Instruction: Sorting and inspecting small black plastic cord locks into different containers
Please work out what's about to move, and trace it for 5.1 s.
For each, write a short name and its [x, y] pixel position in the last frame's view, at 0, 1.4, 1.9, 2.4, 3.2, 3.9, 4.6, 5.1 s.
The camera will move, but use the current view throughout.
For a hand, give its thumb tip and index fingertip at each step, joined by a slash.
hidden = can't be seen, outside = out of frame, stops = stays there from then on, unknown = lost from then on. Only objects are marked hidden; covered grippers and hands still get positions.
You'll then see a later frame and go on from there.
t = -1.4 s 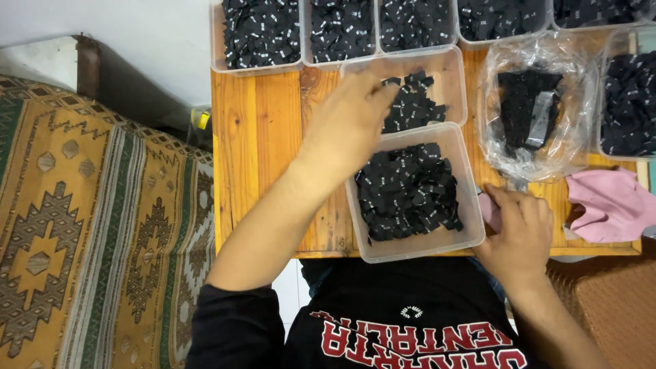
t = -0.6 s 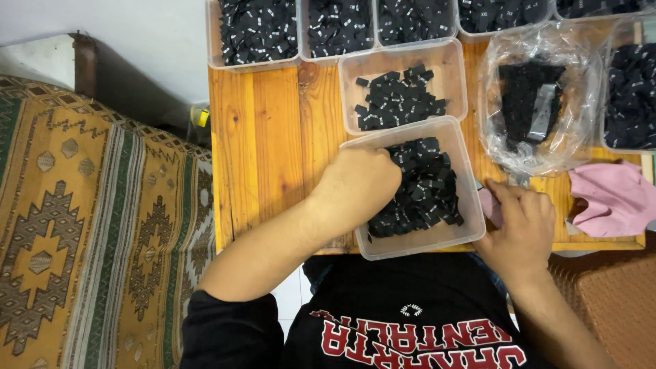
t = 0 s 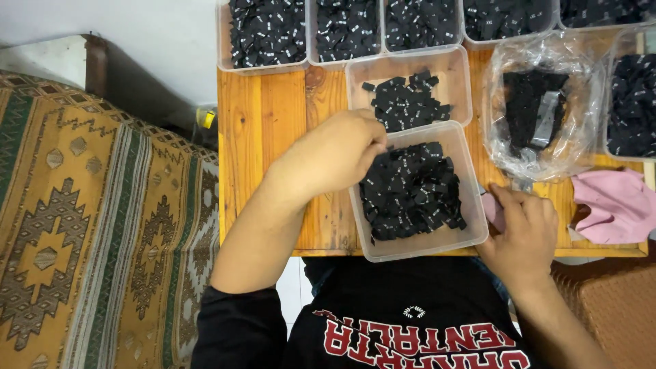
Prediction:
clear square plastic tub full of small black pieces: [415, 192] [415, 192] [415, 192] [415, 192] [419, 192] [419, 191] [430, 192] [422, 192]
left hand: [379, 145]/[376, 156] [373, 176]/[377, 190] [363, 174]/[370, 186] [389, 107]/[392, 106] [359, 149]/[365, 140] [360, 126]/[359, 109] [356, 137]/[363, 128] [382, 165]/[388, 160]
right hand: [473, 212]/[494, 185] [474, 212]/[495, 185] [472, 213]/[495, 185] [472, 213]/[496, 186] [482, 211]/[498, 187] [415, 201]/[407, 183] [398, 182]/[403, 178] [411, 182]/[400, 171]

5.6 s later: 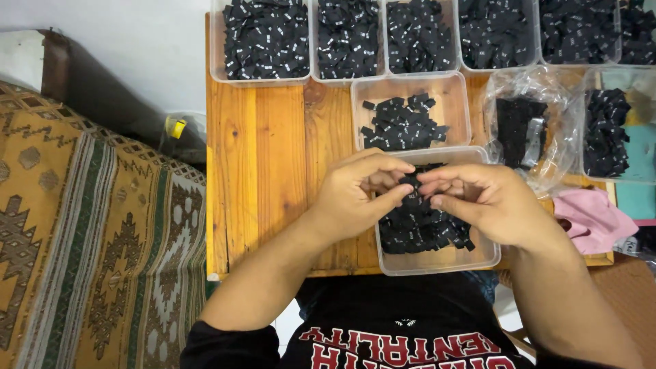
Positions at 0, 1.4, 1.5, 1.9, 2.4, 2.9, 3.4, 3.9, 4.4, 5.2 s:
small black tag with white print: [408, 180] [399, 169] [399, 168] [384, 146] hidden hidden hidden hidden hidden hidden
small black tag with white print: [415, 182] [432, 160] [437, 147] hidden hidden hidden hidden hidden hidden hidden
left hand: [409, 187]/[412, 171] [403, 182]/[402, 162] [398, 176]/[400, 160] [384, 149]/[387, 141] [384, 141]/[388, 131] [408, 189]/[405, 202] [394, 183]/[396, 194] [418, 129]/[424, 99] [417, 127]/[423, 124] [389, 120]/[406, 124]
right hand: [436, 206]/[420, 179] [437, 171]/[436, 168] [443, 149]/[441, 148] [427, 168]/[429, 158] [423, 218]/[425, 214] outside [509, 246]/[514, 226] [414, 198]/[402, 184] [398, 181]/[408, 190] [400, 173]/[404, 173]

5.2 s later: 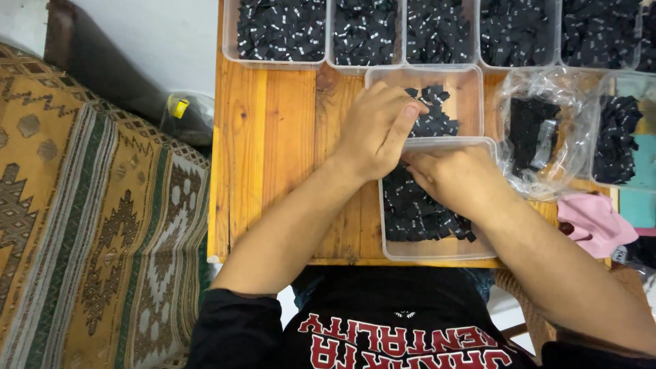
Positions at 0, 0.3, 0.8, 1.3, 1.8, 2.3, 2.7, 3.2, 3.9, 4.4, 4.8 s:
left hand: [411, 108]/[426, 114] [415, 112]/[422, 120] [419, 114]/[422, 122] [423, 116]/[426, 122] [415, 118]/[418, 120] [406, 111]/[417, 112] [407, 113]/[416, 113] [412, 139]/[403, 143] [412, 139]/[404, 143] [410, 116]/[407, 118] [408, 107]/[418, 94]
right hand: [412, 166]/[416, 165] [415, 168]/[417, 162] [414, 175]/[411, 166] [417, 165]/[419, 159] [438, 124]/[443, 118] [402, 168]/[400, 167] [401, 168]/[403, 165] [413, 160]/[410, 155] [414, 160]/[415, 145] [418, 163]/[415, 159] [441, 208]/[434, 214]

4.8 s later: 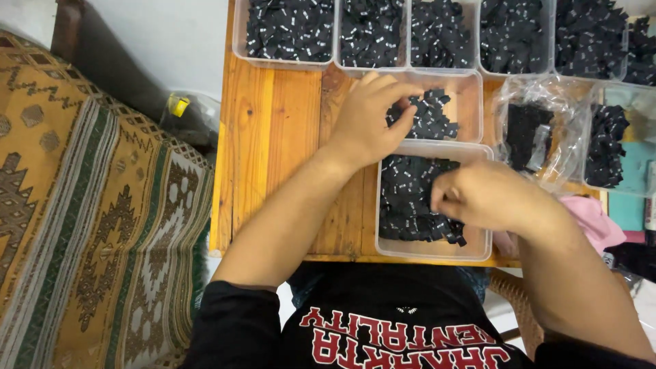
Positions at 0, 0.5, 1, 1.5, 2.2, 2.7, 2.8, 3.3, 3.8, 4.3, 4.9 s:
left hand: [413, 108]/[422, 96] [410, 104]/[420, 96] [409, 100]/[420, 96] [413, 106]/[423, 100] [414, 109]/[423, 103] [414, 109]/[420, 106] [414, 110]/[420, 106] [414, 109]/[423, 105] [413, 111]/[419, 110] [414, 111]/[420, 110] [425, 152]/[417, 150]
right hand: [441, 207]/[434, 212] [484, 163]/[475, 170] [549, 162]/[544, 143] [419, 171]/[410, 165] [414, 180]/[418, 174] [424, 180]/[432, 184] [430, 185]/[431, 185] [455, 114]/[468, 138] [409, 168]/[413, 168] [408, 178]/[408, 176] [433, 165]/[428, 162]

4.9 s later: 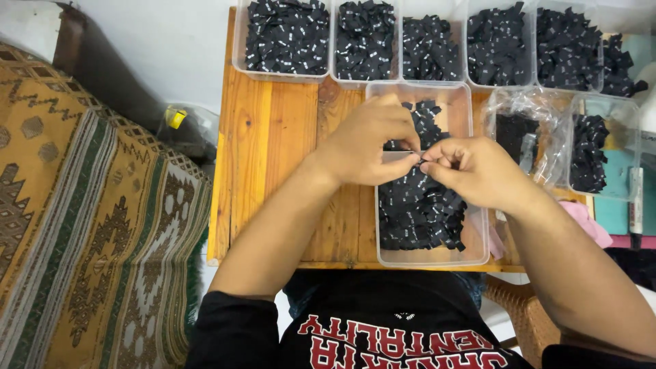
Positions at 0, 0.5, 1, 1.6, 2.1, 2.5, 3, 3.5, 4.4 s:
small black tag with white print: [421, 160] [420, 160] [432, 140] hidden hidden hidden hidden hidden hidden
left hand: [419, 158]/[412, 156] [416, 127]/[416, 121] [423, 149]/[425, 143] [414, 137]/[417, 128] [412, 139]/[416, 130] [417, 153]/[411, 149] [409, 130]/[405, 128] [418, 125]/[423, 116] [416, 153]/[422, 150]
right hand: [426, 172]/[422, 169] [432, 161]/[428, 158] [438, 142]/[439, 137] [422, 152]/[421, 149] [414, 182]/[424, 182] [425, 167]/[418, 167] [454, 175]/[454, 169] outside [414, 190]/[416, 183]

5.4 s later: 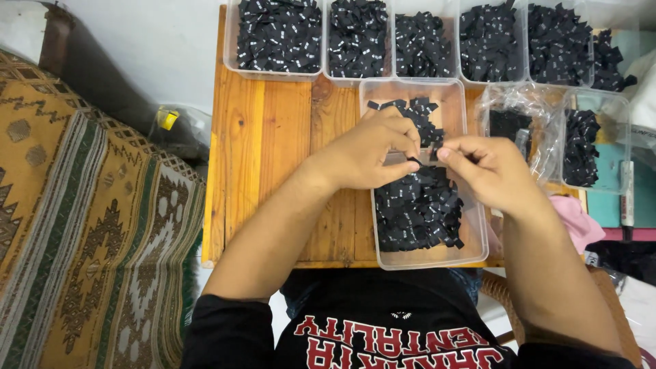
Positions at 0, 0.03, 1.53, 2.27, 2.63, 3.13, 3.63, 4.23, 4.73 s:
left hand: [418, 169]/[406, 168] [418, 169]/[406, 168] [418, 157]/[402, 161] [417, 140]/[406, 145] [415, 128]/[413, 133] [421, 141]/[419, 139] [420, 164]/[413, 155] [403, 120]/[407, 115] [403, 130]/[413, 125]
right hand: [442, 152]/[432, 157] [443, 150]/[434, 154] [428, 167]/[425, 162] [423, 157]/[418, 153] [427, 150]/[425, 139] [424, 169]/[418, 168] [424, 162]/[418, 163] [418, 178]/[413, 168] [403, 177]/[400, 171]

